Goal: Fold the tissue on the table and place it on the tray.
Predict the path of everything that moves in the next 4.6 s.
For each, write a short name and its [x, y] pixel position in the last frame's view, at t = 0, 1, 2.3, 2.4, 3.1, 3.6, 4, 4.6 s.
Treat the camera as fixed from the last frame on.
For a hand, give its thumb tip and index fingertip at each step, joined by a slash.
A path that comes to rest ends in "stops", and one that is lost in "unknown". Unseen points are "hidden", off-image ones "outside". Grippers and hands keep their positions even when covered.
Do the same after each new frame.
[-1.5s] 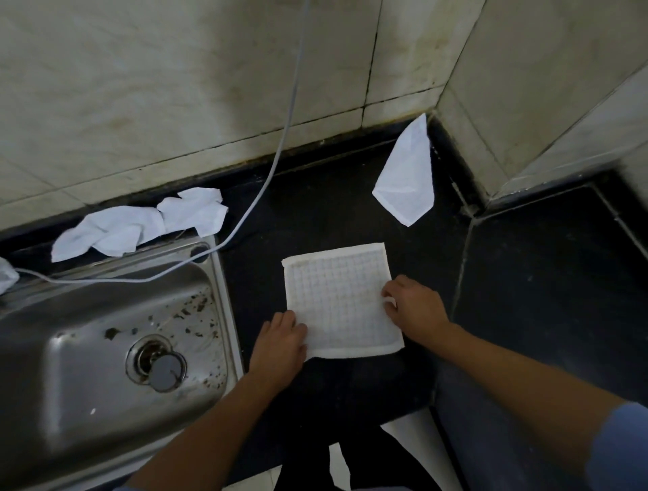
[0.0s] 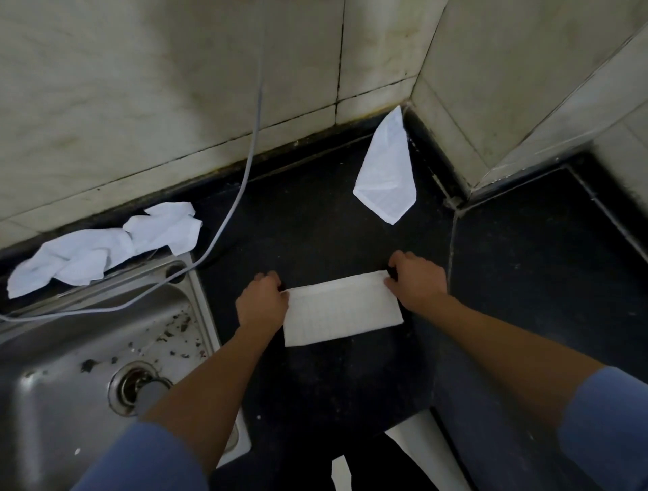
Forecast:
white tissue: [341, 309] [340, 312] [312, 315] [309, 317] [320, 328] outside outside hidden
left hand: [281, 290]/[279, 286] [290, 337]/[290, 311] [298, 337]/[292, 296] [288, 343]/[279, 306] [234, 346]/[234, 319] [416, 443]/[425, 415] outside unknown
right hand: [388, 274]/[394, 265] [383, 295]/[388, 297] [329, 324]/[328, 285] [318, 307]/[316, 278] [328, 319]/[326, 296] outside outside unknown

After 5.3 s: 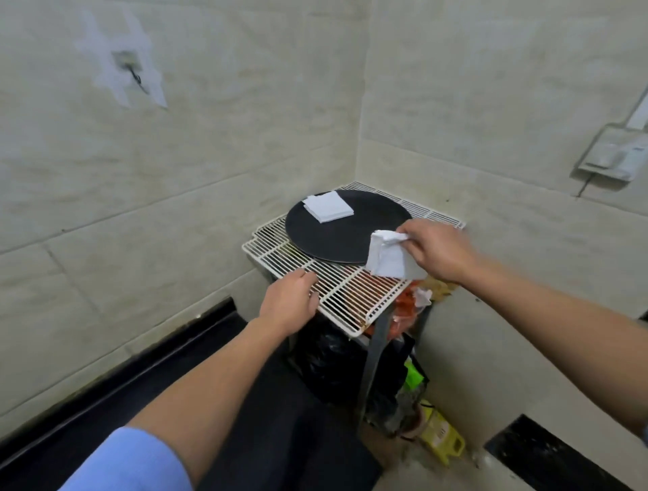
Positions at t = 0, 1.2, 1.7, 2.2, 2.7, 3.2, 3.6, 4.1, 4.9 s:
white tissue: [392, 256] [339, 192] [332, 197] [342, 196] hidden hidden hidden hidden hidden
left hand: [316, 292]/[313, 286] [324, 222]/[321, 211] [315, 232]/[312, 223] [238, 313]/[231, 313] outside unknown
right hand: [405, 240]/[396, 234] [323, 197]/[316, 191] [324, 208]/[312, 198] [251, 252]/[245, 244] outside unknown

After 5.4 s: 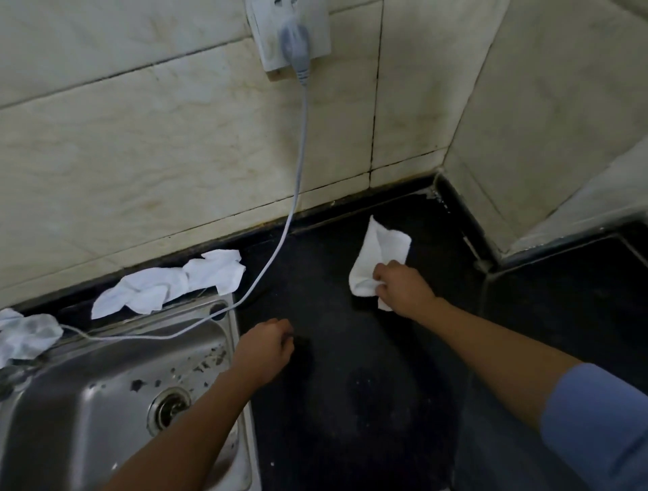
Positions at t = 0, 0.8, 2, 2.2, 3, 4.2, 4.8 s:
white tissue: [378, 260] [357, 346] [350, 348] [343, 348] [354, 346] [371, 338] [370, 338]
left hand: [291, 337]/[292, 331] [352, 395]/[345, 373] [313, 361]/[307, 369] [300, 352]/[295, 355] [337, 414]/[334, 395] [321, 310]/[322, 309] [322, 367]/[321, 366]
right hand: [380, 283]/[376, 276] [394, 322]/[398, 293] [398, 312]/[399, 304] [385, 317]/[388, 303] [418, 424]/[409, 405] [420, 320]/[425, 320] [420, 366]/[421, 368]

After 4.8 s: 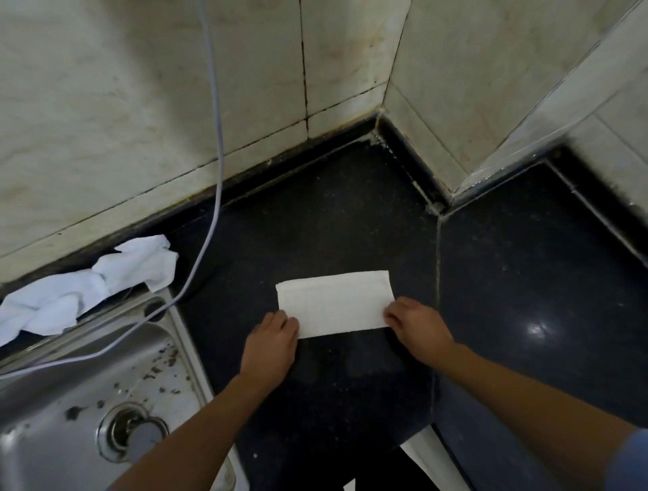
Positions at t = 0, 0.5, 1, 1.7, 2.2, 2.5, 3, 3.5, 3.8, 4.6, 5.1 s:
white tissue: [335, 304] [338, 305] [304, 313] [308, 307] [311, 310] [314, 314] [410, 451] outside hidden hidden hidden
left hand: [290, 344]/[289, 344] [294, 329]/[296, 301] [247, 348]/[244, 328] [294, 329]/[292, 293] [263, 349]/[260, 320] [225, 381]/[225, 357] [278, 410]/[279, 391] outside outside unknown
right hand: [389, 320]/[390, 321] [380, 290]/[391, 282] [299, 301]/[305, 298] [327, 319]/[330, 280] [309, 292]/[311, 269] [315, 300]/[309, 284] [417, 401]/[419, 381] outside outside unknown

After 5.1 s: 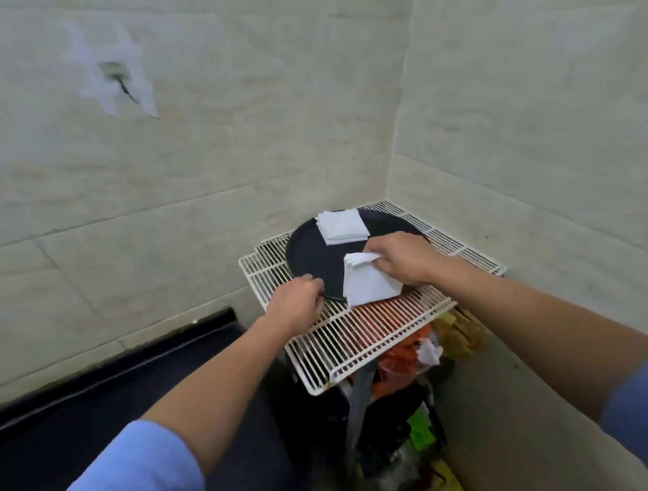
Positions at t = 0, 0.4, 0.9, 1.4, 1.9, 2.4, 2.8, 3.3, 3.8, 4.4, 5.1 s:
white tissue: [370, 280] [360, 258] [349, 251] [368, 244] hidden hidden hidden hidden hidden hidden hidden
left hand: [321, 294]/[322, 292] [326, 277]/[323, 276] [326, 275]/[324, 274] [281, 301]/[276, 300] outside unknown
right hand: [373, 258]/[364, 254] [355, 242]/[346, 238] [344, 251]/[344, 242] [312, 257]/[315, 249] outside unknown

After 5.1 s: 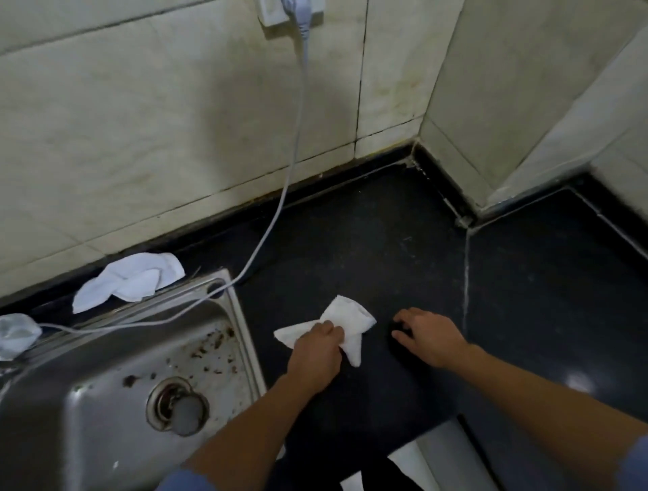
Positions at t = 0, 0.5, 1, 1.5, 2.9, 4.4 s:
white tissue: [334, 326] [342, 334] [365, 324] [341, 301] [363, 333] [357, 326]
left hand: [336, 344]/[340, 342] [311, 354]/[309, 343] [312, 356]/[309, 357] [338, 334]/[332, 336] [318, 346]/[319, 346] [320, 353]/[322, 323]
right hand: [392, 330]/[394, 316] [360, 333]/[364, 326] [364, 273]/[366, 277] [378, 305]/[388, 301] [421, 327]/[413, 322] [399, 317]/[407, 305]

